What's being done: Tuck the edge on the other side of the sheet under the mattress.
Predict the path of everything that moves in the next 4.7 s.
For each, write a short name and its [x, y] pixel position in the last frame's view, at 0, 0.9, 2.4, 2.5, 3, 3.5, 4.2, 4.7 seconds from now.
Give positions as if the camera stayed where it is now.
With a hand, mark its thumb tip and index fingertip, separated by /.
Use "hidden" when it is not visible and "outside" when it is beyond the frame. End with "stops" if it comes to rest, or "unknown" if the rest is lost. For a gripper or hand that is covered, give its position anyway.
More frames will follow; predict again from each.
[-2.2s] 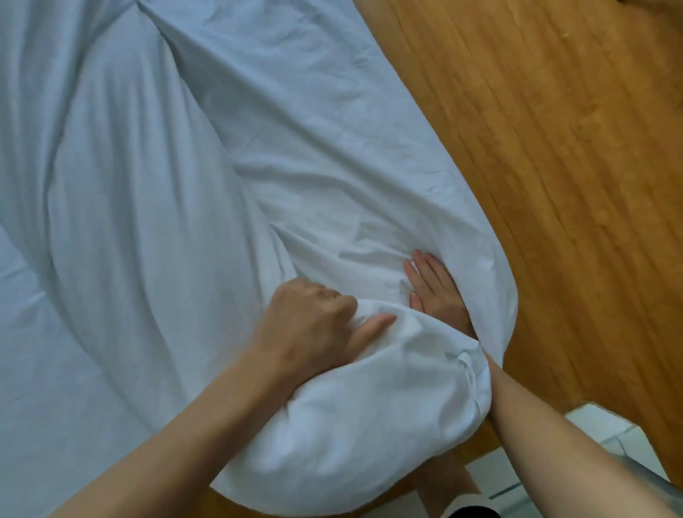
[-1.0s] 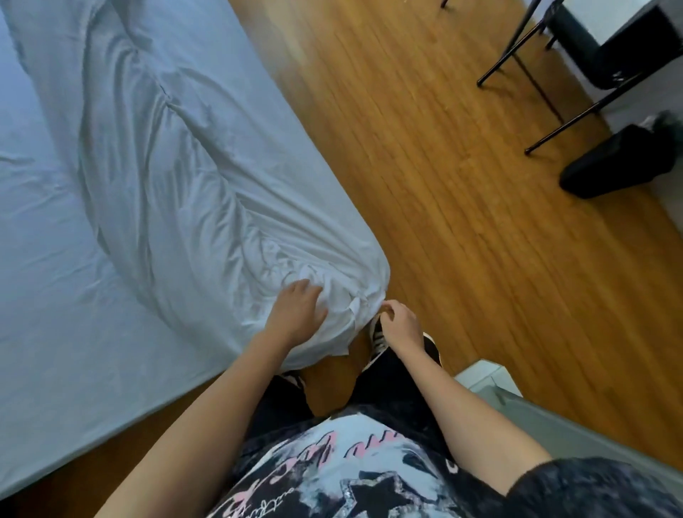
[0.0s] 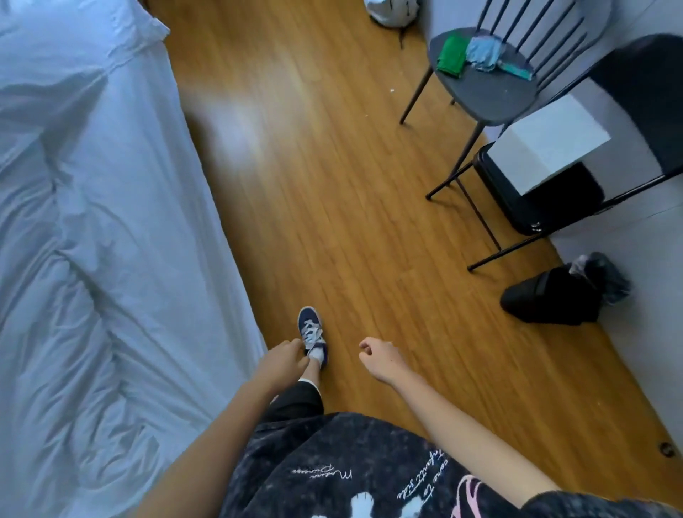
white bed sheet: [91, 267] [91, 267] [91, 267] [91, 267] [91, 267] [91, 267] outside [53, 2]
left hand: [310, 352]/[305, 348] [302, 80]/[299, 91] outside outside outside outside outside/[16, 8] [107, 5]/[119, 13]
right hand: [361, 349]/[359, 344] [348, 63]/[346, 74] outside outside outside outside outside outside/[36, 7]

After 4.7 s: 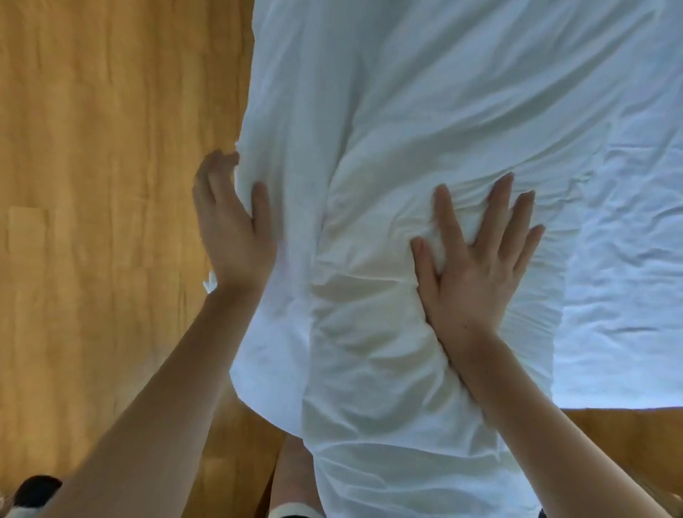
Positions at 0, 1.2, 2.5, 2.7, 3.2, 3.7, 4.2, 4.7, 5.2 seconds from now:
white bed sheet: [395, 214] [387, 223] [387, 207] [389, 196] [410, 157] [430, 179] [429, 177] [424, 190] [422, 185]
left hand: [253, 181]/[233, 158] [230, 211]/[242, 206] [513, 451]/[482, 360] [490, 473]/[467, 362] [499, 441]/[485, 361] [322, 343]/[292, 340] [304, 433]/[312, 431] [265, 384]/[234, 336] [280, 395]/[259, 392]
right hand: [421, 230]/[446, 185] [408, 224]/[415, 178] [489, 273]/[485, 221] [541, 246]/[524, 233] [354, 287]/[391, 287] [340, 311]/[366, 282] [340, 303]/[368, 289] [340, 295]/[363, 287] [348, 346]/[358, 288]

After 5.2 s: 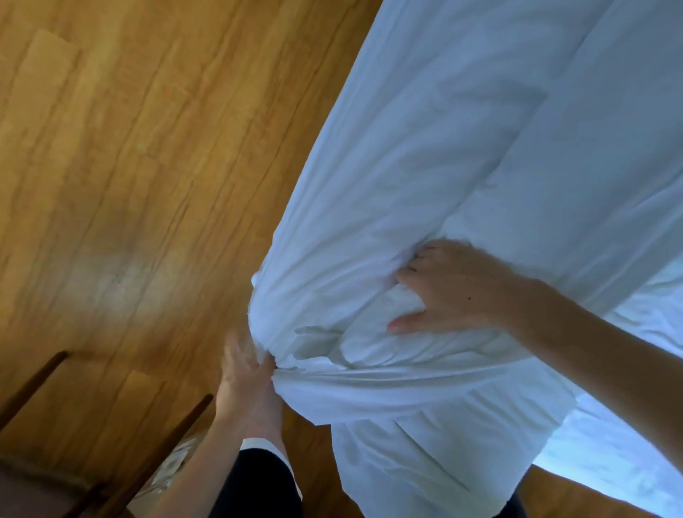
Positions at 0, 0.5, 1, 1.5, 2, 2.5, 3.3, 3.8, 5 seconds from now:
white bed sheet: [459, 214] [482, 212] [499, 204] [487, 207] [500, 198] [504, 199] [477, 188] [471, 210] [446, 216]
left hand: [275, 341]/[250, 330] [367, 432]/[348, 401] [381, 455]/[379, 447] [292, 337]/[263, 325] [268, 341]/[266, 350] [254, 339]/[247, 316] [419, 282]/[414, 247] [404, 295]/[388, 258] [519, 332]/[516, 302]
right hand: [386, 326]/[399, 279] [420, 338]/[463, 316] [567, 425]/[587, 431] [398, 339]/[406, 299] [448, 327]/[486, 324] [541, 374]/[557, 387] [493, 314]/[498, 287] outside outside

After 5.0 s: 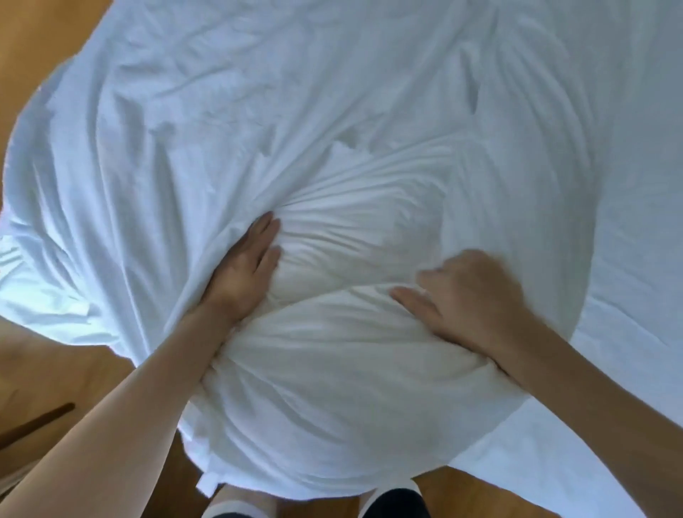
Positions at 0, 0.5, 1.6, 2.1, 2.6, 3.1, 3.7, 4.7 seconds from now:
white bed sheet: [320, 203] [345, 203] [365, 223] [358, 197] [358, 197] [353, 192] [345, 194] [351, 194]
left hand: [273, 244]/[275, 217] [283, 245]/[274, 222] [361, 304]/[357, 273] [365, 330]/[368, 308] [68, 246]/[4, 218] [26, 226]/[30, 225] [9, 259]/[37, 254] [28, 237]/[11, 239]
right hand: [386, 283]/[430, 294] [520, 351]/[526, 363] [627, 433]/[605, 432] [416, 336]/[415, 341] [154, 301]/[169, 286] [114, 272]/[155, 254] [134, 273]/[135, 263] [92, 302]/[70, 289]

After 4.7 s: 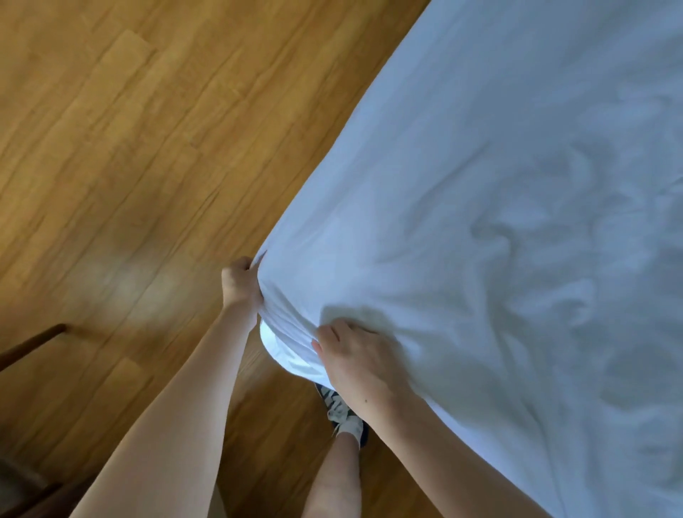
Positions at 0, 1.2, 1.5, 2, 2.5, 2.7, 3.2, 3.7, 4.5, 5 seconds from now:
white bed sheet: [512, 235] [569, 262] [528, 252] [557, 296] [626, 329] [642, 329] [658, 365] [679, 393] outside outside
left hand: [268, 273]/[258, 277] [423, 413]/[403, 377] outside outside outside/[672, 497] outside outside outside outside outside
right hand: [335, 360]/[332, 352] [638, 470]/[597, 438] outside outside outside outside outside outside outside outside

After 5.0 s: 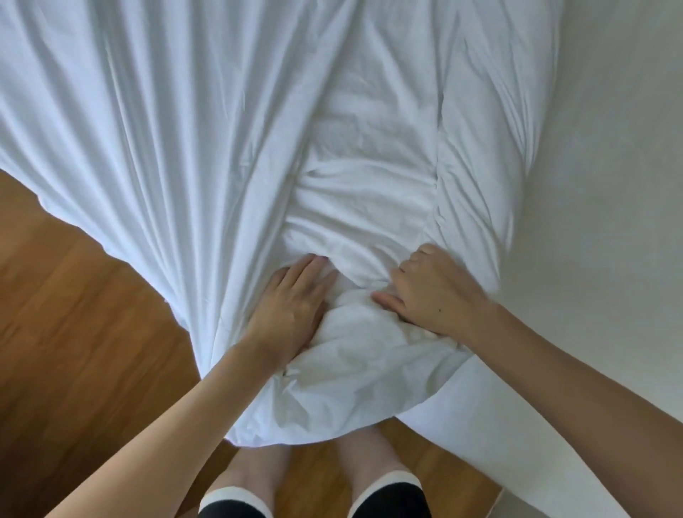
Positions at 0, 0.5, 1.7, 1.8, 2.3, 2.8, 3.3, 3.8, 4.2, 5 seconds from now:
white bed sheet: [299, 171] [365, 214] [389, 262] [406, 269] [449, 281] [450, 270] [413, 232] [341, 32] stops
left hand: [316, 302]/[325, 278] [308, 291]/[294, 259] [434, 361]/[430, 327] [423, 348]/[420, 319] [435, 331]/[424, 312] [577, 397]/[568, 358] [537, 369]/[499, 335] outside/[220, 454] outside unknown
right hand: [371, 288]/[409, 290] [552, 316]/[567, 349] [472, 406]/[499, 401] [513, 416]/[540, 423] [586, 368]/[587, 380] [543, 250]/[561, 250] [567, 311]/[561, 303] [406, 403]/[406, 423] outside outside

